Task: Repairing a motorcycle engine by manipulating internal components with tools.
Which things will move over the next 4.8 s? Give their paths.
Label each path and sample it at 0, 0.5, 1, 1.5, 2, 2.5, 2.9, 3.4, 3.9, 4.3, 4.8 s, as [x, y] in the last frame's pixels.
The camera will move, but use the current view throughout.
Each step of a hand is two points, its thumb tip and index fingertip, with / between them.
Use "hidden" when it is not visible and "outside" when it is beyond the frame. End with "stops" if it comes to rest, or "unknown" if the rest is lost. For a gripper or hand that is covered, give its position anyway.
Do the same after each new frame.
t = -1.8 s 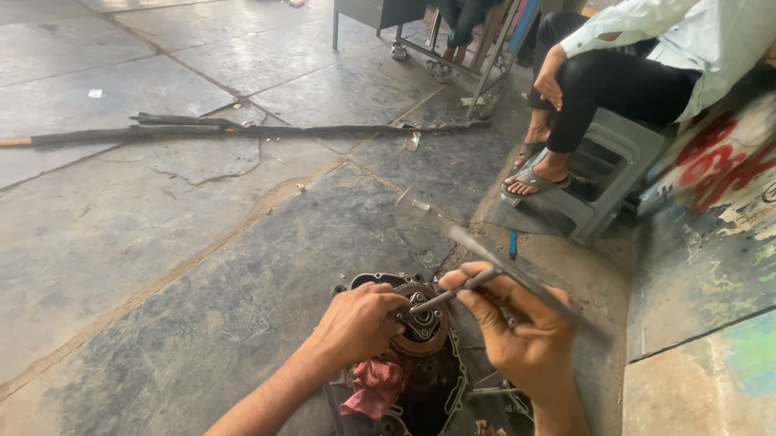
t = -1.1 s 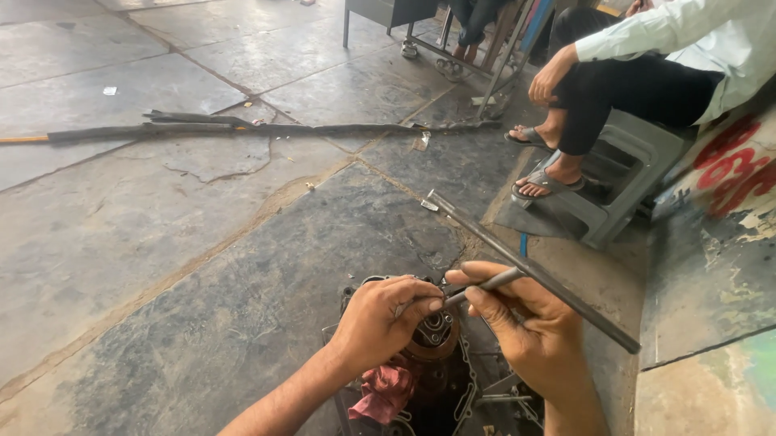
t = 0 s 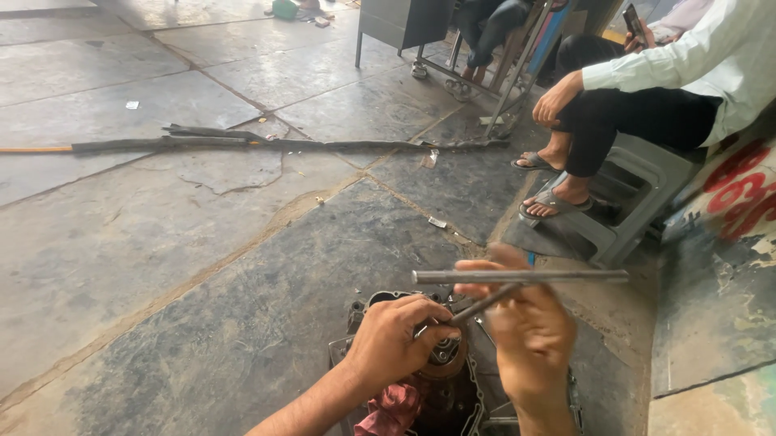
metal T-handle socket wrench: [509, 285] [526, 281] [495, 270] [521, 275] [542, 290] [545, 302] [520, 288] [525, 273] [538, 277] [535, 289] [489, 280]
left hand: [454, 335]/[447, 318] [446, 329]/[445, 320] [444, 333]/[443, 318] [440, 338]/[444, 330] [450, 367]/[447, 322] [434, 371]/[442, 316] [434, 371]/[444, 318] [434, 367]/[442, 320] [430, 364]/[439, 318] [439, 365]/[439, 323] [433, 368]/[432, 325]
right hand: [482, 303]/[486, 275] [531, 281]/[565, 256] [499, 267]/[513, 250] [492, 298]/[503, 266] [518, 262]/[536, 260] [517, 251]/[506, 287] [504, 255]/[516, 301] [525, 275]/[513, 300] [616, 296]/[528, 291] [530, 245]/[539, 253] [462, 262]/[522, 230]

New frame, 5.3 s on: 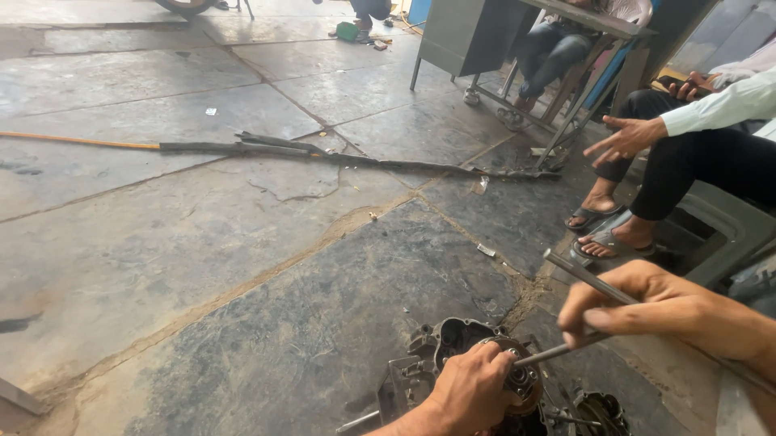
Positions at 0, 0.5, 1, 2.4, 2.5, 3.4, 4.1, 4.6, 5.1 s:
metal T-handle socket wrench: [624, 317] [606, 310] [603, 310] [609, 309] [607, 307] [631, 317] [631, 335] [609, 334] [622, 321]
right hand: [587, 327]/[575, 326] [637, 298]/[620, 278] [594, 316]/[608, 315] [582, 284]/[572, 298] [589, 302]/[568, 294] [627, 274]/[623, 285] [611, 297]/[628, 332] [575, 340]/[599, 291] [577, 325]/[573, 345]

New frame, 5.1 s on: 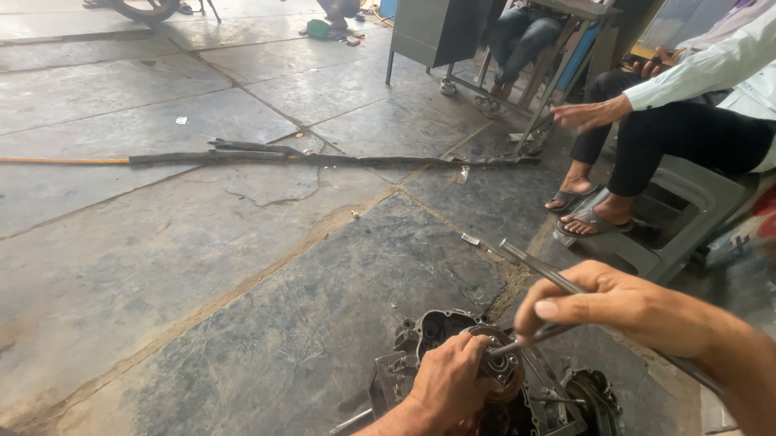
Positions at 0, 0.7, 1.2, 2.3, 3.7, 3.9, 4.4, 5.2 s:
metal T-handle socket wrench: [582, 303] [590, 301] [595, 298] [563, 310] [593, 324] [584, 307] [588, 324] [590, 306]
right hand: [539, 310]/[538, 330] [599, 306]/[618, 303] [583, 305]/[594, 303] [581, 325]/[566, 323] [670, 281]/[622, 290] [607, 301]/[618, 291] [579, 312]/[589, 337] [546, 320]/[543, 325]

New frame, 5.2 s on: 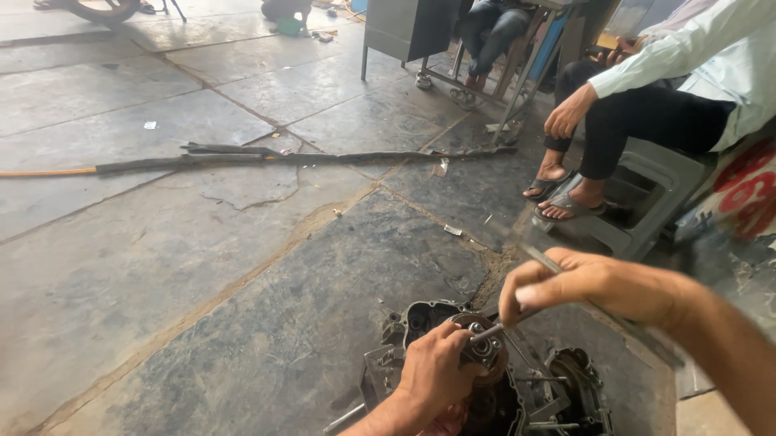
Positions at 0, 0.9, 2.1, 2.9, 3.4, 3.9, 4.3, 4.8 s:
metal T-handle socket wrench: [564, 285] [559, 293] [556, 291] [555, 274] [571, 280] [727, 343] [635, 331] [618, 311]
left hand: [479, 371]/[473, 335] [478, 372]/[468, 332] [479, 371]/[470, 334] [478, 372]/[469, 334] [481, 372]/[471, 329] [485, 378]/[482, 323] [495, 379]/[485, 313] [521, 378]/[522, 333]
right hand: [523, 301]/[522, 307] [564, 288]/[590, 302] [527, 323]/[534, 322] [572, 262]/[566, 245] [550, 276]/[572, 293] outside/[694, 328] [680, 322]/[628, 331] [637, 301]/[598, 317]

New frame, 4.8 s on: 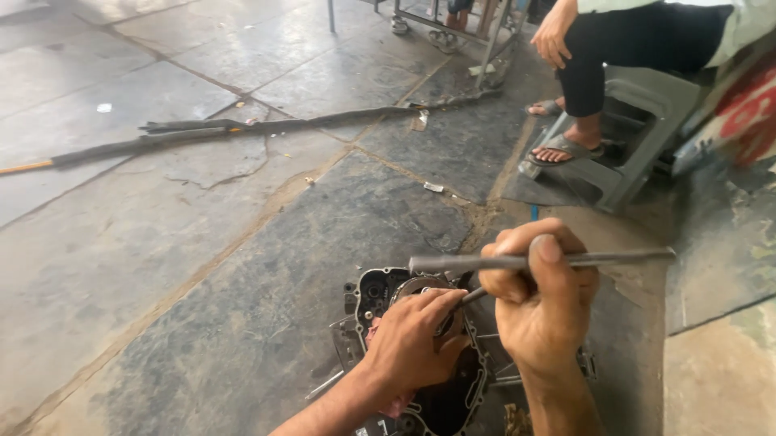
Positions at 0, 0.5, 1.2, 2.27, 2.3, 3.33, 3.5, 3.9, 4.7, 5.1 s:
metal T-handle socket wrench: [527, 263] [538, 316] [542, 245] [544, 262] [537, 253] [534, 252] [530, 263] [553, 250] [558, 255] [554, 258]
left hand: [463, 337]/[462, 292] [468, 322]/[469, 296] [485, 304]/[481, 279] [484, 304]/[489, 293] [482, 303]/[487, 290] [474, 306]/[474, 301] [477, 308]/[470, 307] [473, 309]/[476, 291] [478, 312]/[473, 296] [473, 315]/[474, 301]
right hand: [544, 250]/[509, 270] [565, 309]/[521, 304] [554, 238]/[547, 199] [573, 259]/[560, 228] [564, 250]/[558, 230] [550, 243]/[539, 234] [593, 255]/[518, 214] [534, 234]/[566, 228] [524, 244]/[552, 214] [606, 269]/[520, 219]

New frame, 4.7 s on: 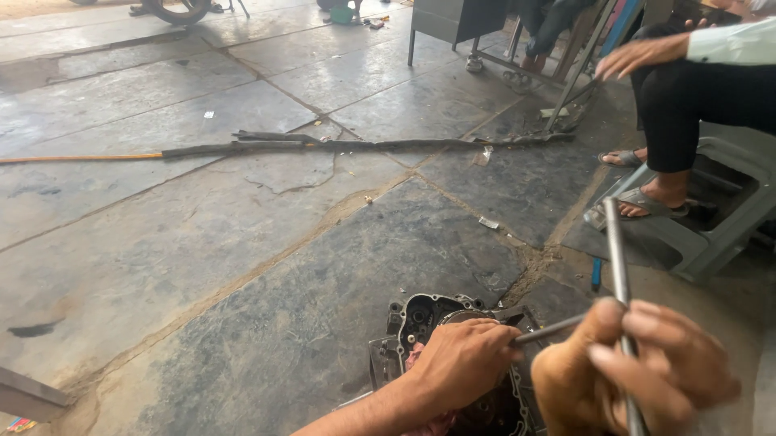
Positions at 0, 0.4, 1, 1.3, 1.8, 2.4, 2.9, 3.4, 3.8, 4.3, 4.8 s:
metal T-handle socket wrench: [616, 310] [611, 312] [606, 323] [614, 307] [589, 282] [619, 306] [635, 327] [606, 302] [605, 284] [635, 322] [656, 355]
left hand: [518, 356]/[515, 338] [513, 359]/[515, 344] [510, 357]/[511, 348] [511, 366]/[512, 347] [514, 354]/[504, 348] [513, 359]/[506, 349] [509, 385]/[509, 350] [509, 367]/[506, 351] [509, 365]/[506, 347] stops
right hand: [575, 290]/[610, 263] [668, 332]/[573, 262] [570, 324]/[581, 266] [587, 301]/[603, 271] [653, 297]/[569, 250] [599, 272]/[630, 291] [597, 274]/[596, 328] [725, 370]/[591, 329] [591, 267]/[591, 293] [619, 272]/[621, 273] [693, 364]/[648, 284]

